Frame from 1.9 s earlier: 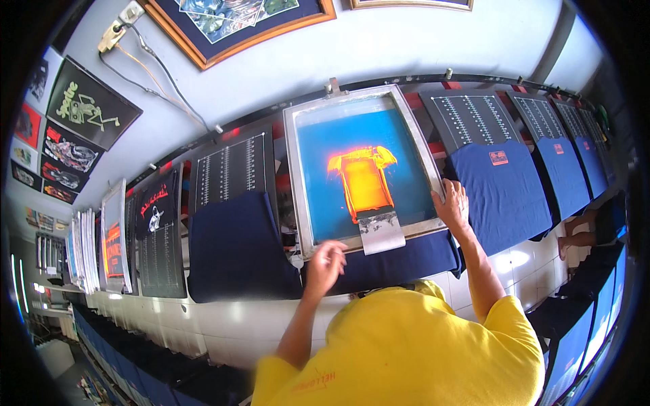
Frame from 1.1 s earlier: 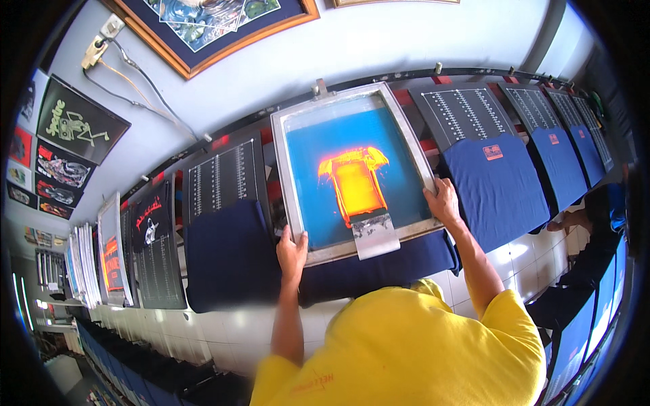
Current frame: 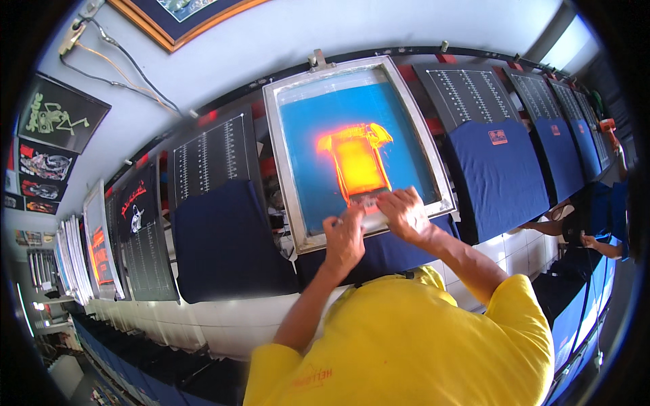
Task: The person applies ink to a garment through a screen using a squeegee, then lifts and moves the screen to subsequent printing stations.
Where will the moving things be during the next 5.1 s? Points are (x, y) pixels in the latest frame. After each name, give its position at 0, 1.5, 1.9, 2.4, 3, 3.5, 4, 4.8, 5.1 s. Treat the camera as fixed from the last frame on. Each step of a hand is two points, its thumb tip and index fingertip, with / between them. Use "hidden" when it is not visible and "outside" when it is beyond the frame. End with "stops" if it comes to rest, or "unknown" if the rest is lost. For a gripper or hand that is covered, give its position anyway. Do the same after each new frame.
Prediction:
aluminium printing screen with blue mesh and orange ink: (354, 150) (354, 150) (354, 150) (354, 150) (354, 144) (357, 147) (306, 173) (207, 196) (205, 193)
metal-handled squeegee: (372, 207) (349, 140) (370, 203) (368, 197) (376, 209) (393, 208) (365, 225) (265, 243) (260, 240)
left hand: (357, 225)/(362, 206) (336, 146)/(338, 135) (363, 217)/(363, 201) (342, 210)/(334, 189) (307, 209)/(285, 198) (319, 209)/(294, 195) (279, 227)/(255, 211) (208, 241)/(194, 229) (204, 235)/(190, 223)
right hand: (387, 210)/(382, 202) (370, 139)/(363, 131) (385, 204)/(382, 195) (382, 207)/(386, 182) (430, 169)/(440, 164) (441, 170)/(448, 160) (425, 185)/(435, 174) (319, 203)/(333, 186) (310, 200)/(325, 184)

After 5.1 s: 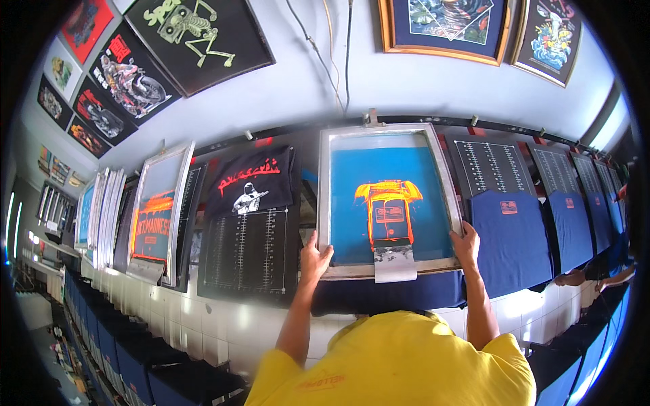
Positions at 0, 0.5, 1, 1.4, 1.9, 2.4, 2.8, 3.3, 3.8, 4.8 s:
metal-handled squeegee: (394, 263) (392, 261) (391, 262) (415, 250) (398, 258) (378, 261) (387, 256) (393, 243) (391, 183) (391, 258)
left hand: (331, 246)/(313, 229) (329, 243)/(313, 228) (331, 245)/(313, 231) (353, 238)/(334, 225) (339, 241)/(322, 229) (321, 240)/(305, 228) (321, 256)/(315, 247) (372, 268)/(385, 274) (376, 271)/(384, 283) (373, 276)/(381, 283)
right hand: (450, 232)/(461, 222) (450, 230)/(459, 221) (447, 229)/(456, 222) (465, 220)/(471, 215) (451, 228)/(459, 219) (438, 228)/(449, 218) (420, 248)/(426, 224) (405, 250)/(399, 236) (401, 191)/(397, 179) (400, 274)/(404, 249)

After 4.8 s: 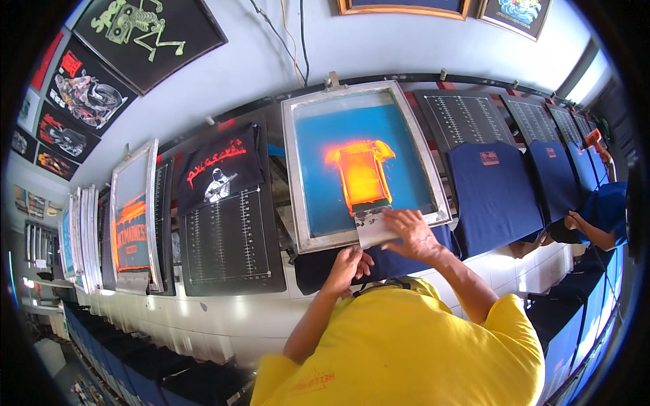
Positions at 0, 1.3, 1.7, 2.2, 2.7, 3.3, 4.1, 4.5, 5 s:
metal-handled squeegee: (376, 225) (372, 228) (374, 217) (376, 229) (358, 168) (362, 186) (378, 216) (372, 215) (372, 221)
left hand: (360, 247)/(370, 253) (306, 225)/(291, 211) (356, 235)/(361, 220) (366, 246)/(369, 227) (347, 175)/(349, 165) (352, 196)/(353, 181) (367, 229)/(369, 214) (360, 233)/(360, 214) (309, 215)/(286, 201)
right hand: (388, 241)/(389, 215) (421, 200)/(430, 180) (396, 233)/(383, 214) (391, 232)/(389, 227) (372, 172)/(370, 165) (376, 187)/(374, 182) (391, 221)/(388, 212) (379, 233)/(382, 208) (428, 191)/(437, 185)

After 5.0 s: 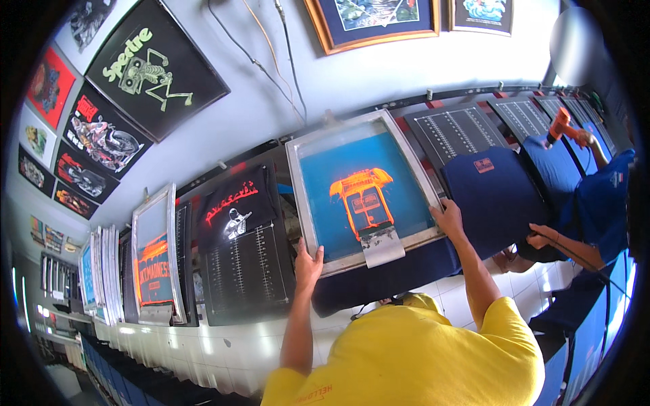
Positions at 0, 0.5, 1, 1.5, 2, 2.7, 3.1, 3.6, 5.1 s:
aluminium printing screen with blue mesh and orange ink: (364, 191) (366, 194) (371, 208) (271, 289) (191, 384) (144, 398) (130, 398) (113, 385) (84, 344)
metal-handled squeegee: (381, 246) (391, 246) (408, 252) (350, 309) (271, 387) (197, 403) (172, 401) (145, 387) (102, 349)
left hand: (320, 247)/(297, 237) (326, 247)/(309, 237) (336, 264)/(311, 252) (279, 347)/(257, 340) outside outside outside outside (98, 366)/(99, 367)
right hand: (430, 208)/(438, 202) (431, 202)/(439, 196) (452, 206)/(452, 196) (380, 243)/(375, 228) (255, 330)/(245, 316) (167, 364)/(161, 355) (145, 367)/(141, 360) (122, 359)/(120, 354) (94, 327)/(93, 323)

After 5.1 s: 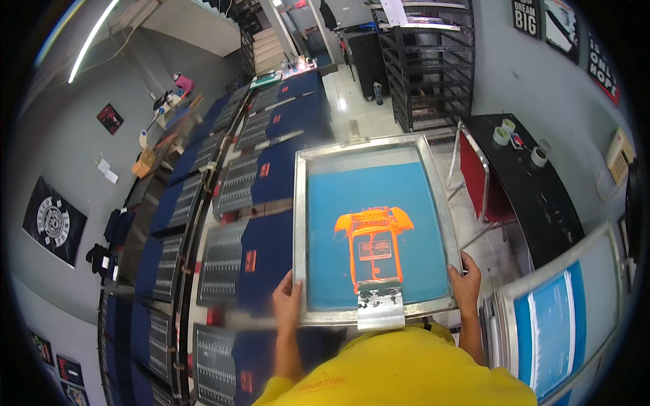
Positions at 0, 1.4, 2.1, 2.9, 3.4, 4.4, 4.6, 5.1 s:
aluminium printing screen with blue mesh and orange ink: (374, 227) (349, 76) (347, 53) (331, 48) (312, 54) (282, 69) (274, 72) (252, 80)
metal-handled squeegee: (380, 306) (360, 98) (356, 66) (346, 54) (331, 56) (302, 66) (295, 69) (272, 74)
left hand: (301, 282)/(296, 269) (318, 91)/(315, 92) (324, 63)/(320, 66) (318, 57)/(314, 60) (307, 60)/(303, 65) (289, 68)/(286, 75) (283, 71)/(280, 77) (264, 78)/(261, 84)
right hand: (451, 267)/(461, 252) (394, 89)/(399, 86) (384, 59)/(388, 57) (364, 45)/(364, 43) (342, 47)/(341, 46) (299, 62)/(297, 62) (291, 65)/(288, 65) (265, 72)/(262, 73)

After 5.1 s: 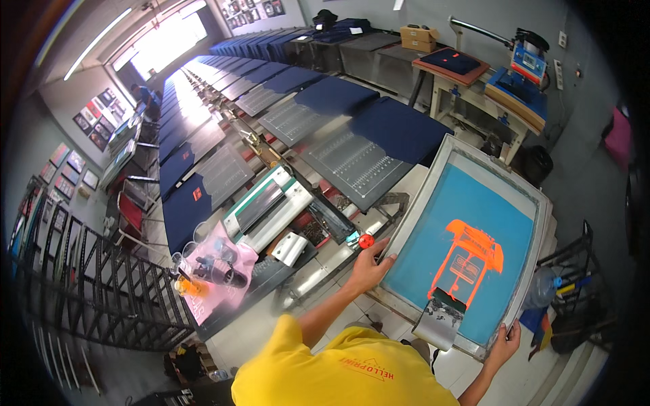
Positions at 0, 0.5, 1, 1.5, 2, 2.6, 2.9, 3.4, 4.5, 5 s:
aluminium printing screen with blue mesh and orange ink: (469, 247) (465, 186) (435, 146) (399, 124) (388, 137) (373, 144) (374, 143) (380, 166) (375, 182) (377, 187)
metal-handled squeegee: (440, 320) (474, 253) (469, 194) (449, 151) (437, 140) (416, 128) (407, 120) (408, 144) (405, 163) (407, 166)
left hand: (394, 256)/(387, 240) (415, 223)/(401, 213) (413, 195)/(397, 191) (415, 171)/(397, 175) (436, 175)/(421, 182) (434, 162)/(425, 174) (432, 150)/(428, 163) (438, 176)/(438, 191) (434, 197)/(435, 213) (434, 203)/(437, 221)
right hand: (504, 326)/(514, 318) (518, 228)/(521, 219) (489, 159)/(488, 151) (446, 113)/(440, 111) (405, 104)/(398, 105) (371, 103)/(365, 106) (360, 102)/(355, 106) (356, 126)/(351, 130) (352, 141)/(346, 145) (352, 145)/(347, 149)

